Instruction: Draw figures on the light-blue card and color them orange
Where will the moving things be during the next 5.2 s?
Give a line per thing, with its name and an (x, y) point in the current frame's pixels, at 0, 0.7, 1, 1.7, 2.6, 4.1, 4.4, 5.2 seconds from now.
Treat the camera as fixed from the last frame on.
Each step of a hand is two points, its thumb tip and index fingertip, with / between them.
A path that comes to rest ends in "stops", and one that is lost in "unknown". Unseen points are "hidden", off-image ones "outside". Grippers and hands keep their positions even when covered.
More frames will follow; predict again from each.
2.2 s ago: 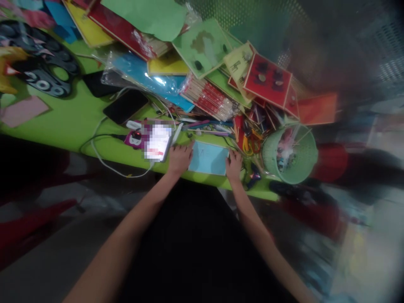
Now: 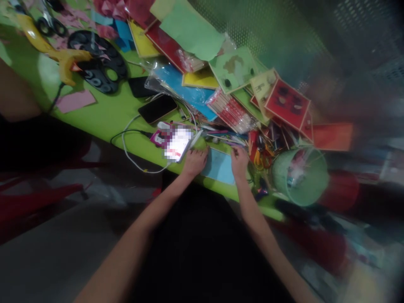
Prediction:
right hand: (233, 151)/(230, 148) (243, 168)/(243, 165) (242, 168)/(241, 164) (242, 169)/(241, 165) (241, 167)/(241, 166) (231, 148)/(228, 143) stops

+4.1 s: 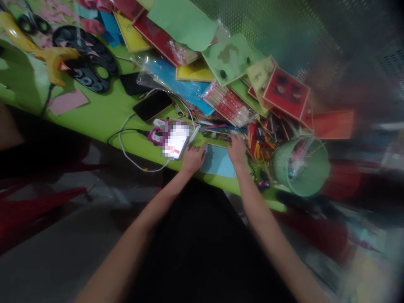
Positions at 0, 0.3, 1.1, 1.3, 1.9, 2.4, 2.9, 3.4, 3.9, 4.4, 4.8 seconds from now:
purple marker pen: hidden hidden hidden hidden (230, 162) (230, 168) (243, 167) (255, 165) (242, 162) stops
left hand: (205, 151)/(206, 143) (204, 151)/(206, 143) (204, 151)/(206, 143) (206, 151)/(208, 143) (219, 166)/(217, 167) (221, 175)/(215, 178) (215, 168)/(210, 173) (199, 147)/(198, 136) (201, 157)/(203, 149) stops
right hand: (230, 142)/(226, 138) (229, 142)/(225, 139) (229, 142)/(227, 140) (229, 143)/(226, 141) (231, 162)/(230, 160) (228, 166)/(227, 168) unknown

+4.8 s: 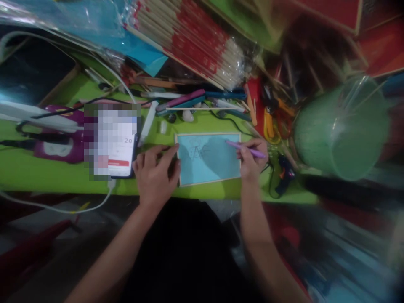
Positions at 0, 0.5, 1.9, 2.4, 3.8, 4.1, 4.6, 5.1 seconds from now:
purple marker pen: (246, 149) (245, 151) (245, 151) (244, 156) (245, 153) (244, 157) (248, 151) (245, 152)
left hand: (177, 160)/(177, 146) (177, 160)/(179, 147) (200, 181)/(208, 171) (212, 187)/(222, 177) (224, 188)/(231, 176) stops
right hand: (242, 145)/(244, 146) (241, 146)/(243, 149) (240, 146)/(242, 150) (239, 151)/(239, 155) (239, 148)/(240, 153) (238, 152)/(239, 157) (244, 146)/(244, 150) (240, 146)/(242, 150)

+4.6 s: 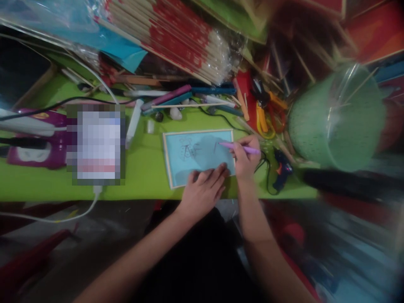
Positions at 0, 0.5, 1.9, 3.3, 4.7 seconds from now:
right hand: (236, 141)/(237, 146) (232, 142)/(234, 146) (233, 148)/(233, 154) (240, 140)/(238, 137) (231, 144)/(233, 148)

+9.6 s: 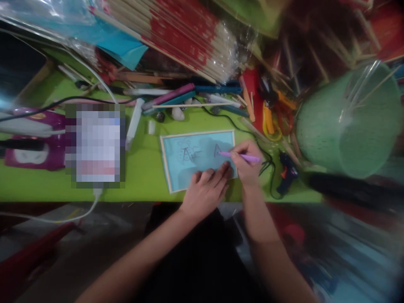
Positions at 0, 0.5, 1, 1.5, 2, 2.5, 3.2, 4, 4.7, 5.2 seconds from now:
left hand: (224, 185)/(230, 168) (224, 185)/(230, 168) (224, 185)/(230, 169) (223, 184)/(230, 169) (225, 183)/(229, 170) (224, 184)/(230, 170) (225, 184)/(230, 169) (224, 184)/(229, 169) (179, 181)/(185, 170) (174, 176)/(180, 162)
right hand: (231, 152)/(234, 156) (233, 152)/(235, 155) (232, 152)/(235, 155) (234, 148)/(237, 147) (230, 148)/(234, 150) stops

